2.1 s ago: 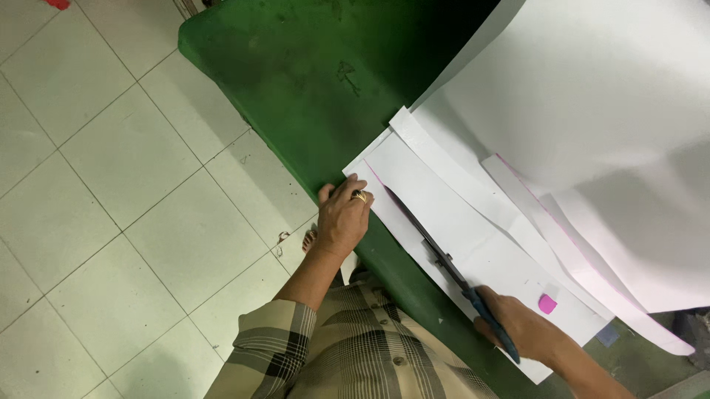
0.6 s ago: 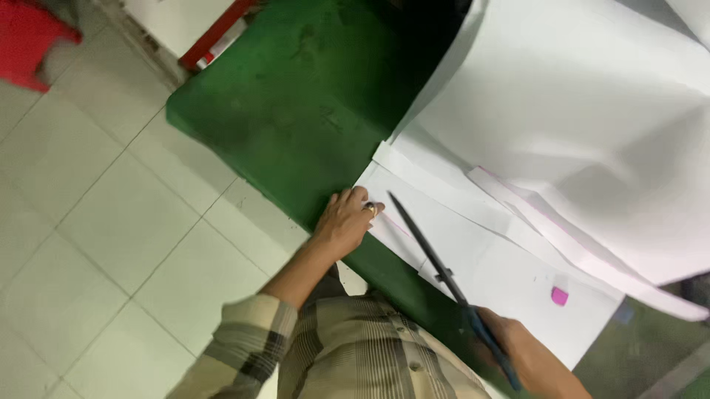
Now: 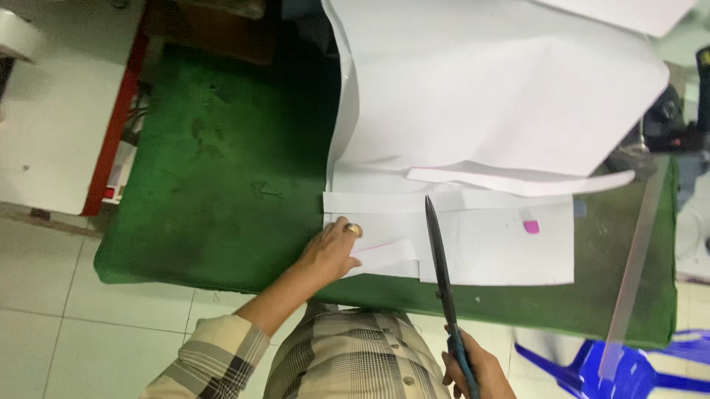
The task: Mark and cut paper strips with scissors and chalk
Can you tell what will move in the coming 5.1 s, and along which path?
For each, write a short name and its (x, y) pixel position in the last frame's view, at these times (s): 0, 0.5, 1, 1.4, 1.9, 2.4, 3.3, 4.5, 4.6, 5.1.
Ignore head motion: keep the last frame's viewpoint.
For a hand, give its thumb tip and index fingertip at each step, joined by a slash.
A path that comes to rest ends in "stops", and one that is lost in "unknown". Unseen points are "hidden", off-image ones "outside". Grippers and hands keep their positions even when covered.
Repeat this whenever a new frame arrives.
large blue-handled scissors: (446, 297) (452, 299) (493, 298) (504, 308) (504, 309) (503, 309) (517, 311) (515, 319) stops
short white paper strip: (377, 256) (374, 251) (474, 152) (515, 174) (518, 180) (522, 180) (525, 211) (521, 257) (522, 258) (526, 266)
left hand: (357, 266)/(357, 237) (363, 261)/(358, 241) (485, 207)/(487, 163) (515, 230)/(522, 173) (517, 236)/(527, 181) (521, 238)/(531, 182) (521, 265)/(530, 207) (519, 304)/(524, 248) (521, 306)/(525, 249) (520, 305)/(529, 246)
right hand: (446, 356)/(443, 332) (450, 358)/(445, 334) (487, 372)/(473, 336) (496, 382)/(483, 351) (496, 382)/(482, 346) (496, 381)/(486, 341) (507, 381)/(496, 343) (498, 374)/(493, 343) (497, 375)/(493, 344) (500, 371)/(494, 348)

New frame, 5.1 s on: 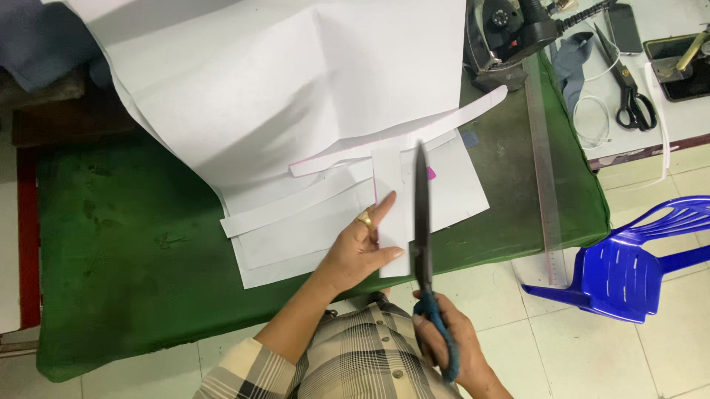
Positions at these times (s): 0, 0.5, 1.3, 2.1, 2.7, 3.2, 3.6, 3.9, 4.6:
large blue-handled scissors: (423, 260) (494, 220) (504, 210) (403, 267) (404, 267) (403, 267) (405, 266) (407, 269) (419, 266)
short white paper strip: (390, 213) (384, 257) (412, 222) (351, 137) (354, 141) (353, 142) (356, 141) (359, 144) (385, 176)
left hand: (398, 251)/(387, 194) (360, 267)/(376, 245) (411, 270)/(394, 219) (371, 187)/(356, 128) (374, 190)/(359, 130) (374, 192)/(358, 131) (378, 189)/(360, 130) (381, 194)/(362, 133) (400, 223)/(384, 160)
right hand: (417, 318)/(413, 298) (463, 281)/(465, 260) (442, 270)/(457, 242) (408, 335)/(400, 318) (411, 335)/(400, 307) (412, 335)/(405, 302) (413, 335)/(408, 303) (413, 336)/(409, 306) (416, 332)/(412, 300)

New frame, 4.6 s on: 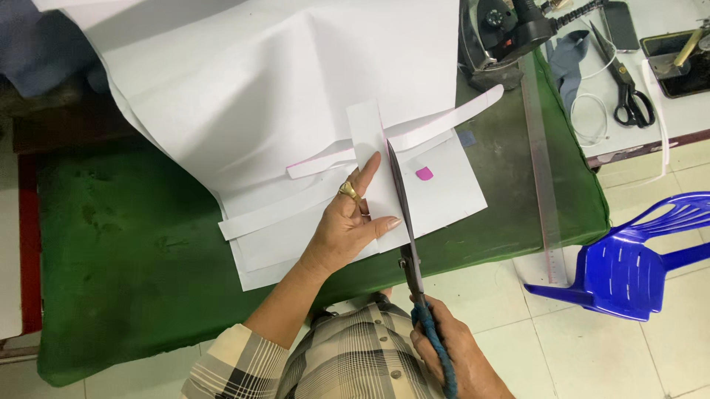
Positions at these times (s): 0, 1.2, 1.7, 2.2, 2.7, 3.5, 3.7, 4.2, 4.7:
large blue-handled scissors: (412, 265) (415, 274) (465, 231) (515, 188) (509, 181) stops
short white paper strip: (377, 176) (390, 208) (353, 190) (326, 214) (293, 276) (261, 195) (261, 189) (273, 191) (276, 202)
long curved paper strip with pink edge: (405, 136) (405, 136) (405, 136) (405, 136) (405, 136) (343, 168) (348, 204) (366, 222) (367, 230)
left hand: (394, 223)/(376, 161) (385, 200)/(371, 151) (342, 185)/(306, 163) (303, 217)/(287, 220) (277, 257)/(271, 260) (235, 201)/(234, 205) (240, 194)/(237, 192) (278, 205)/(253, 203) (278, 211)/(260, 217)
right hand: (412, 332)/(408, 300) (413, 335)/(408, 304) (445, 280)/(454, 287) (492, 222)/(522, 221) (449, 188)/(458, 177) (334, 168)/(338, 168) (330, 205)/(342, 198) (343, 207)/(359, 206) (348, 218)/(365, 213)

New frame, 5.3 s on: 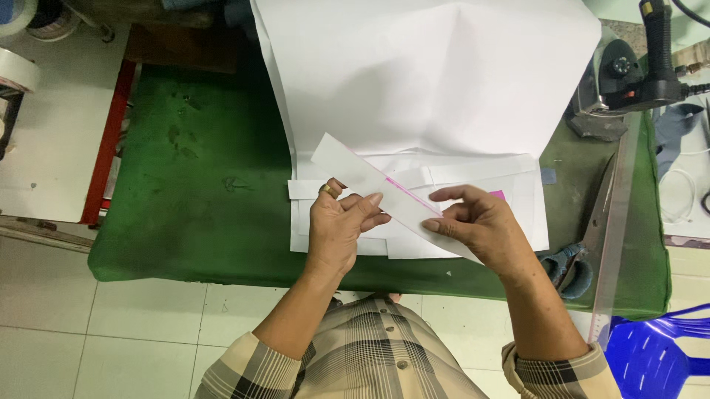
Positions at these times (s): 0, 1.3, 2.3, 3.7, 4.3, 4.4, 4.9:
large blue-handled scissors: (591, 233) (591, 233) (591, 233) (599, 240) (442, 261) stops
short white paper strip: (368, 183) (378, 189) (376, 187) (397, 167) (410, 123) (407, 125) (403, 130)
left hand: (375, 195)/(346, 189) (364, 188)/(355, 193) (380, 196)/(354, 191) (404, 200)/(395, 150) (417, 175)/(406, 108) (415, 177)/(404, 111) (413, 181)/(402, 117)
right hand: (426, 227)/(435, 208) (428, 229)/(431, 220) (421, 229)/(425, 221) (580, 259)/(578, 262) (433, 332)/(428, 321) (432, 335)/(430, 334) (432, 331)/(424, 300)

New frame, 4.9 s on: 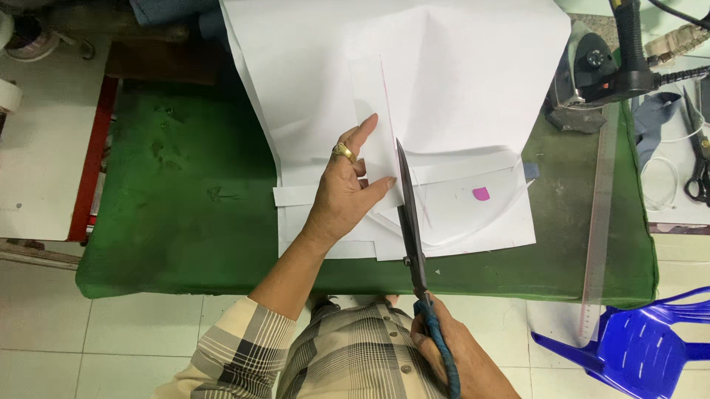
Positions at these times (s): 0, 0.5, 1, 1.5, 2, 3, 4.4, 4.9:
large blue-handled scissors: (415, 259) (415, 260) (415, 260) (416, 263) (430, 259) (441, 265) (480, 247) (554, 234)
short white paper strip: (375, 133) (376, 135) (377, 136) (379, 139) (404, 166) (423, 199) (409, 202) (322, 218)
left hand: (388, 182)/(374, 120) (390, 183)/(374, 122) (392, 183)/(375, 122) (395, 183)/(377, 125) (416, 213)/(402, 154) (431, 243)/(419, 182) (410, 233)/(404, 200) (325, 227)/(318, 222)
right hand: (416, 331)/(409, 301) (415, 331)/(407, 315) (415, 328)/(411, 300) (415, 330)/(409, 307) (423, 328)/(419, 299) (424, 320)/(420, 307) (454, 296)/(455, 283) (525, 262)/(552, 276)

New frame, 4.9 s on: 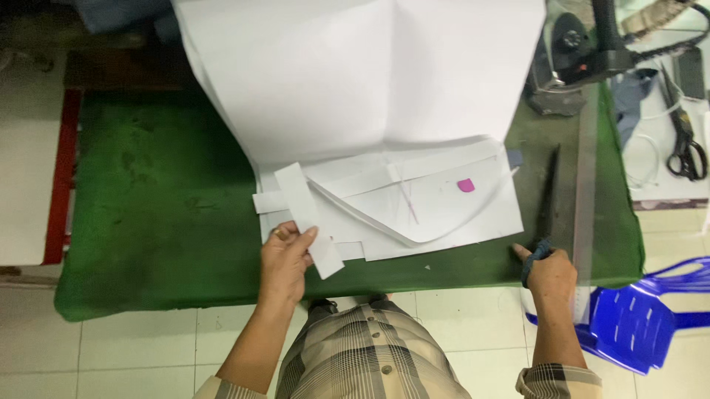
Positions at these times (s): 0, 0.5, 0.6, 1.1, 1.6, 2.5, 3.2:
short white paper strip: (309, 221) (314, 218) (313, 213) (313, 197) (333, 196) (345, 203) (345, 210)
long curved paper strip with pink edge: (414, 241) (414, 241) (410, 237) (407, 252) (423, 260) (430, 270) (431, 271)
left hand: (312, 230)/(305, 225) (318, 228)/(308, 229) (318, 223)/(306, 225) (315, 209)/(308, 210) (342, 212)/(328, 209) (353, 218)/(338, 217) (350, 222)/(338, 227)
right hand: (517, 251)/(545, 264) (446, 217)/(455, 203) (384, 217)/(387, 196) (392, 231)/(394, 240) (397, 239)/(402, 246) (397, 239)/(401, 235) (398, 242)/(399, 241)

